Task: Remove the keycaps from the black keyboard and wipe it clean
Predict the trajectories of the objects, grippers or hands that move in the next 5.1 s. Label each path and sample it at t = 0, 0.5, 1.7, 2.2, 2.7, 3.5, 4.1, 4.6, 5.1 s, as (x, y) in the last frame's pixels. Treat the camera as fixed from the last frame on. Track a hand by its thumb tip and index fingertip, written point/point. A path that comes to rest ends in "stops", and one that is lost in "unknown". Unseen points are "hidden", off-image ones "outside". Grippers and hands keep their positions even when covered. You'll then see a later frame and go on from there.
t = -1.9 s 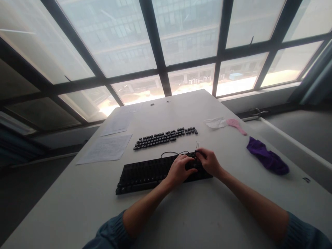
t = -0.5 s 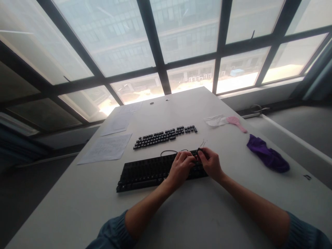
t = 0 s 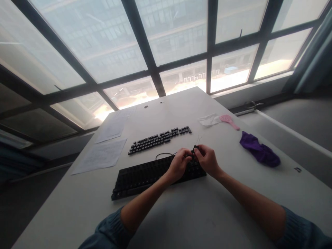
wire keycap puller: (196, 148) (203, 143) (193, 152) (189, 158) (195, 154) (199, 148) (200, 147) (200, 149) (195, 155)
small black keycap: (191, 157) (180, 139) (181, 136) stops
small black keycap: hidden hidden hidden hidden (193, 162) (186, 144) (185, 134) stops
left hand: (190, 157)/(191, 156) (181, 140)/(181, 140) (184, 146)/(185, 145) (185, 164)/(190, 160) (191, 164)/(193, 163) (187, 147)/(187, 145) (185, 135)/(185, 134) (188, 144)/(192, 143) (190, 162)/(197, 162)
right hand: (194, 149)/(195, 154) (202, 141)/(201, 146) (193, 153)/(192, 157) (191, 161)/(190, 165) (195, 156)/(194, 158) (198, 149)/(197, 152) (199, 149)/(198, 152) (200, 150)/(199, 153) (197, 158)/(195, 161)

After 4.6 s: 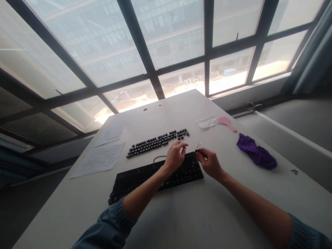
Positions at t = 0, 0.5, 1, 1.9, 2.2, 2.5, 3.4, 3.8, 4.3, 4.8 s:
wire keycap puller: (197, 151) (191, 158) (195, 157) (199, 151) (202, 148) (203, 147) (206, 147) (207, 154) (202, 167) (200, 167)
small black keycap: hidden hidden hidden (194, 159) (190, 156) (186, 136) (185, 137) hidden hidden hidden
left hand: (185, 147)/(189, 146) (187, 165)/(194, 164) (194, 168)/(195, 166) (193, 165)/(194, 157) (189, 156)/(190, 154) (186, 136)/(186, 136) (181, 133)/(180, 133) (191, 173)/(191, 168) (195, 180)/(193, 171) (195, 180)/(193, 170)
right hand: (197, 153)/(196, 156) (193, 161)/(191, 165) (195, 158)/(195, 162) (198, 151)/(197, 155) (201, 147)/(200, 151) (203, 146)/(201, 151) (204, 150)/(204, 149) (203, 157)/(204, 158) (200, 168)/(204, 173) (200, 169)/(205, 173)

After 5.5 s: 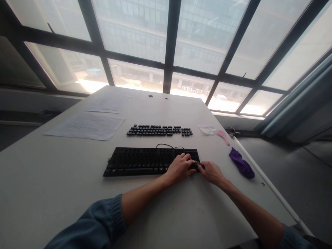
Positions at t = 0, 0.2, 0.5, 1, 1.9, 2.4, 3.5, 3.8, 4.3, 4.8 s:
wire keycap puller: (200, 165) (200, 164) (204, 157) (193, 139) (198, 137) (197, 139) (210, 143) (208, 151) (204, 151) (203, 150)
long black keycap: (198, 168) (198, 168) (200, 155) (191, 138) stops
right hand: (199, 165)/(201, 170) (199, 165)/(201, 171) (200, 155)/(203, 160) (191, 138)/(194, 141) (196, 137)/(196, 138) (195, 140)/(193, 139) (206, 141)/(201, 142) (200, 156)/(202, 154) (199, 155)/(201, 156) (199, 151)/(199, 153)

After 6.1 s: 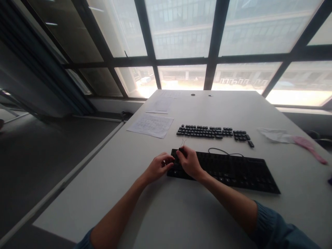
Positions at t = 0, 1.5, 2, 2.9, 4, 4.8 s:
wire keycap puller: (181, 150) (185, 148) (186, 148) (186, 150) stops
wide black keycap: hidden (176, 164) (167, 153) (180, 135) (180, 136) (183, 135)
left hand: (174, 164)/(175, 162) (176, 165)/(176, 164) (167, 153)/(167, 150) (178, 137)/(179, 137) (180, 136)/(180, 136) (177, 153)/(179, 152)
right hand: (178, 151)/(180, 155) (183, 149)/(183, 152) (183, 149)/(184, 153) (183, 152)/(182, 154) stops

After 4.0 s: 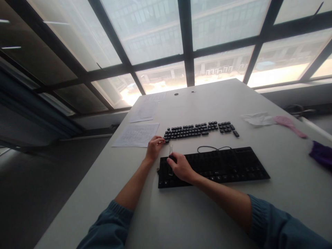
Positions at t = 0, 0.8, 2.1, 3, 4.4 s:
wire keycap puller: (171, 157) (172, 158) (170, 165) (176, 156) (175, 157)
small black keycap: hidden hidden hidden (169, 148) (170, 140)
left hand: (166, 142)/(166, 141) (162, 162)/(164, 160) (170, 176)/(171, 173) (169, 149)/(169, 147) (170, 141)/(171, 139)
right hand: (169, 159)/(170, 162) (169, 160)/(170, 164) (167, 168)/(169, 173) (172, 158)/(173, 162) (172, 159)/(173, 164)

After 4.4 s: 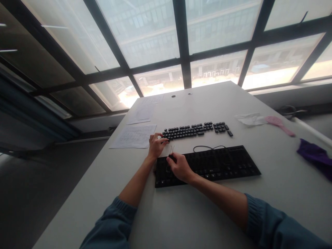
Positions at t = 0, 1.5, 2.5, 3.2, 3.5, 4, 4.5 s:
wire keycap puller: (171, 156) (167, 168) (171, 163) (177, 154) (177, 154) (176, 154) (180, 152)
small black keycap: hidden hidden hidden (166, 148) (172, 138) (171, 140) (170, 141)
left hand: (167, 142)/(168, 140) (170, 178)/(170, 176) (170, 172)/(169, 166) (166, 149)/(167, 148) (172, 139)/(173, 138) (171, 142)/(172, 142) (166, 138)/(167, 137)
right hand: (168, 158)/(169, 163) (167, 174)/(167, 177) (169, 165)/(169, 169) (173, 156)/(174, 161) (173, 156)/(174, 160) (172, 156)/(173, 160) (175, 153)/(175, 158)

